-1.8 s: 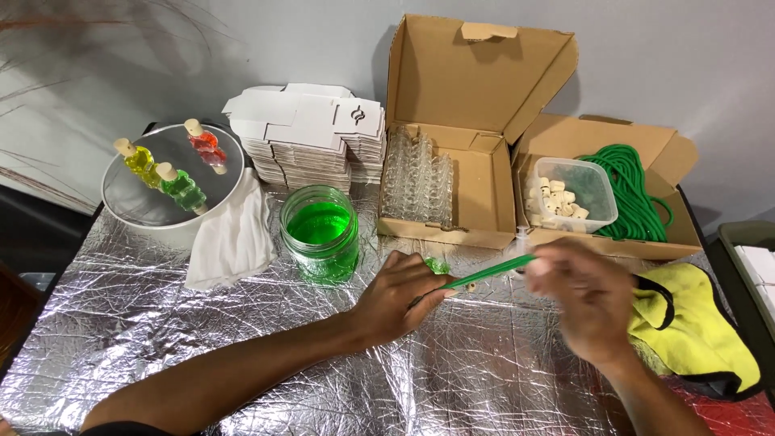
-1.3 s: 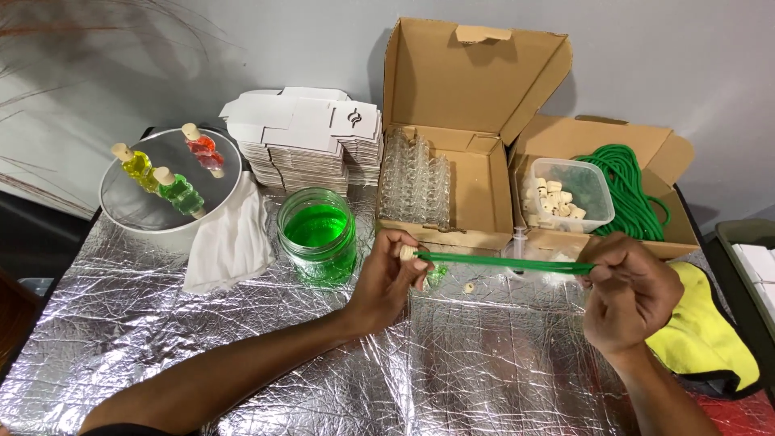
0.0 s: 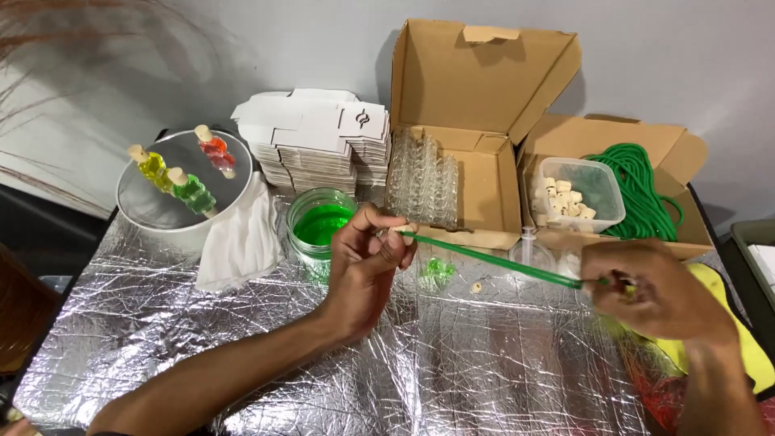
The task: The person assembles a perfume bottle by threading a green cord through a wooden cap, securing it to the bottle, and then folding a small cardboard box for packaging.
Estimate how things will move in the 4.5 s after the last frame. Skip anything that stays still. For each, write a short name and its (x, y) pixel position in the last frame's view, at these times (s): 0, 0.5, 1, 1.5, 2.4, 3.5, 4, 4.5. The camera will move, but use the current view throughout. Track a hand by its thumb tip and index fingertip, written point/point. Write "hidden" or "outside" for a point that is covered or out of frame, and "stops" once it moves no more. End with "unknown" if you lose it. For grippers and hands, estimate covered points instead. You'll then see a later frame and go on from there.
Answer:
green cord: (496, 260) (511, 285) (537, 276) (451, 323) (401, 279) stops
wooden bottle cap: (404, 230) (426, 267) (426, 281) (404, 304) (373, 278) stops
left hand: (402, 238)/(397, 230) (427, 275)/(421, 269) (434, 284)/(421, 284) (460, 335)/(469, 296) (450, 302)/(453, 299) stops
right hand: (593, 298)/(584, 305) (589, 300)/(612, 323) (650, 276)/(651, 294) (474, 329)/(464, 325) (486, 309)/(468, 296) (485, 307)/(467, 294) (478, 304)/(465, 289) (475, 303)/(457, 292)

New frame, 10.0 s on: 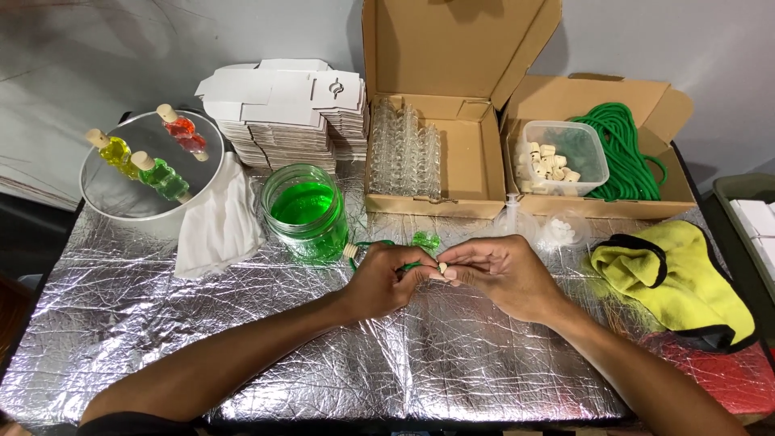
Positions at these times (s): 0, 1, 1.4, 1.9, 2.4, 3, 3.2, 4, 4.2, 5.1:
green cord: (383, 245) (382, 250) (455, 245) (520, 230) (469, 272) (458, 262) (465, 259) (473, 265) (474, 262) (489, 251)
wooden bottle cap: (350, 251) (350, 251) (381, 252) (419, 254) (432, 267) (429, 259) (429, 257) (434, 267) (432, 265) (459, 243)
small wooden bead: (443, 266) (443, 268) (429, 261) (431, 249) (447, 266) hidden hidden hidden hidden (471, 244)
left hand: (436, 273)/(438, 277) (440, 277)/(446, 267) (434, 269)/(434, 264) (436, 262)/(439, 252) (441, 287)/(436, 258) (430, 267)/(427, 260) (428, 264)/(425, 258) (429, 270)/(428, 267) (431, 273)/(426, 267) (427, 257)/(427, 229)
right hand: (453, 277)/(441, 262) (466, 273)/(451, 269) (504, 229)/(488, 231) (610, 203)/(598, 210) (465, 289)/(449, 253) (467, 272)/(451, 259) (464, 271)/(451, 258) (447, 276)/(441, 272) (449, 277)/(440, 261) (469, 254)/(458, 231)

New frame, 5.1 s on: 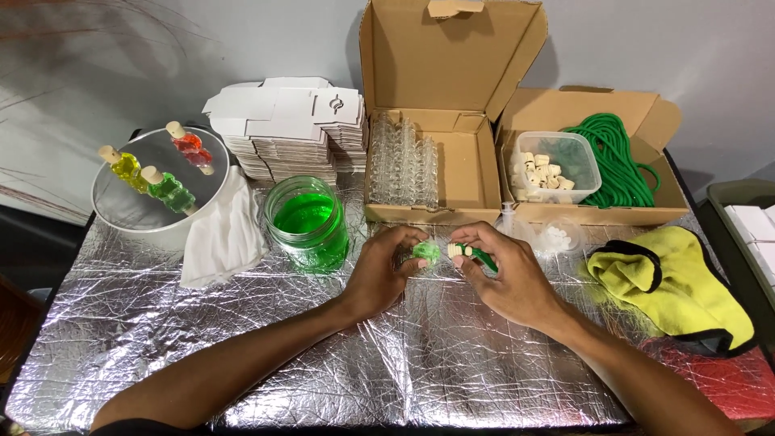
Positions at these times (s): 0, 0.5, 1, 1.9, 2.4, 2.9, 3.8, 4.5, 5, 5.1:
green cord: (484, 258) (476, 257) (477, 262) (469, 265) (469, 273) (495, 311) (508, 313) (513, 308) (497, 313) (494, 313)
wooden bottle cap: (455, 251) (453, 256) (447, 258) (447, 264) (455, 267) (454, 261) (464, 250) (462, 253) (455, 260) (456, 267)
small glass bottle of green perfume: (425, 252) (429, 261) (425, 262) (427, 266) (436, 269) (434, 260) (443, 248) (441, 253) (437, 259) (440, 268)
left hand: (425, 264)/(425, 238) (426, 261)/(419, 230) (422, 257)/(415, 227) (424, 264)/(421, 232) (434, 282)/(430, 274) (436, 281)/(428, 257) (435, 282)/(436, 241) (430, 264)/(441, 243) (439, 280)/(432, 245) (442, 288)/(438, 260)
right hand: (465, 261)/(454, 239) (464, 263)/(448, 250) (459, 272)/(445, 258) (453, 271)/(454, 268) (462, 254)/(471, 295) (461, 255)/(457, 282) (468, 246)/(464, 277) (468, 246)/(460, 278) (464, 258)/(463, 288) (463, 259)/(468, 292)

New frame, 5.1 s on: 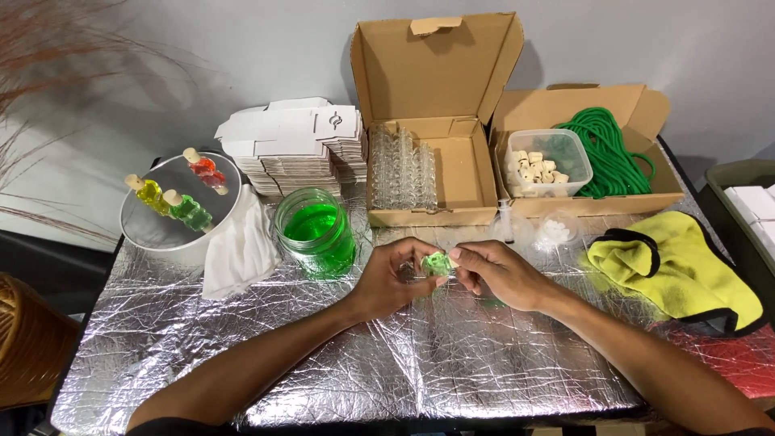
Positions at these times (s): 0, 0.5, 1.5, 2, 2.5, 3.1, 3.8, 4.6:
green cord: (493, 303) hidden hidden (482, 265) (470, 264) (453, 262) (457, 248) (450, 270)
wooden bottle cap: (454, 262) (448, 270) (445, 266) (443, 268) (442, 273) (441, 278) (428, 259) (429, 264)
small glass bottle of green perfume: (438, 263) (433, 279) (431, 269) (432, 274) (441, 280) (438, 290) (424, 270) (424, 278)
left hand: (440, 281)/(436, 256) (432, 287)/(435, 273) (437, 290)/(441, 264) (438, 289)/(438, 265) (439, 278)/(447, 263) (438, 277)/(448, 267) (429, 254)/(430, 246) (431, 268)/(435, 252)
right hand: (460, 253)/(467, 284) (451, 259)/(469, 302) (455, 263)/(468, 284) (455, 258)/(460, 276) (452, 264)/(456, 281) (460, 254)/(463, 280) (446, 273)/(448, 256) (434, 284)/(428, 279)

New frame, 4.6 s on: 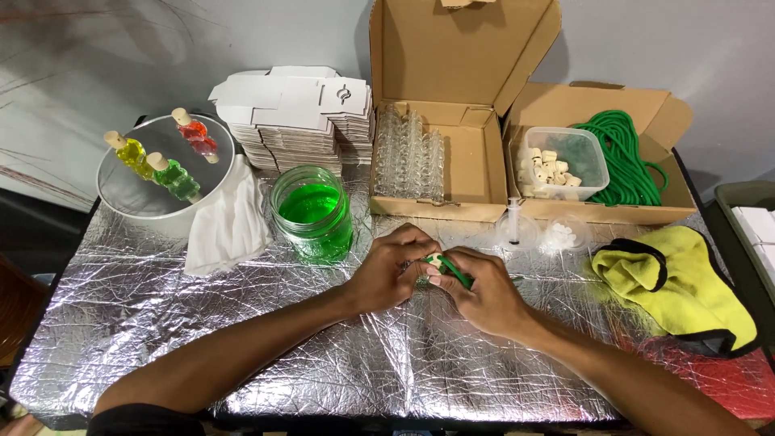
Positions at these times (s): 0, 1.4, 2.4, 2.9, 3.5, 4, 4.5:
green cord: (455, 270) (455, 256) (464, 253) (457, 255) (478, 248) (454, 232) (449, 230)
wooden bottle cap: (434, 262) (432, 250) (442, 247) (438, 251) (445, 260) (437, 240) (434, 239)
small wooden bead: (432, 257) (434, 245) (445, 240) hidden hidden hidden hidden
small glass bottle of green perfume: (426, 276) (427, 264) (431, 259) (432, 264) (441, 266) (436, 251) (432, 248)
left hand: (435, 266)/(441, 250) (438, 251)/(439, 247) (437, 251)/(445, 228) (437, 250)/(444, 238) (442, 265)/(450, 226) (437, 243)/(442, 227) (433, 239)/(440, 226)
right hand: (437, 284)/(431, 277) (434, 273)/(437, 273) (445, 264)/(437, 259) (444, 266)/(443, 243) (465, 254)/(456, 246) (472, 242)/(462, 231) (471, 239)/(459, 225)

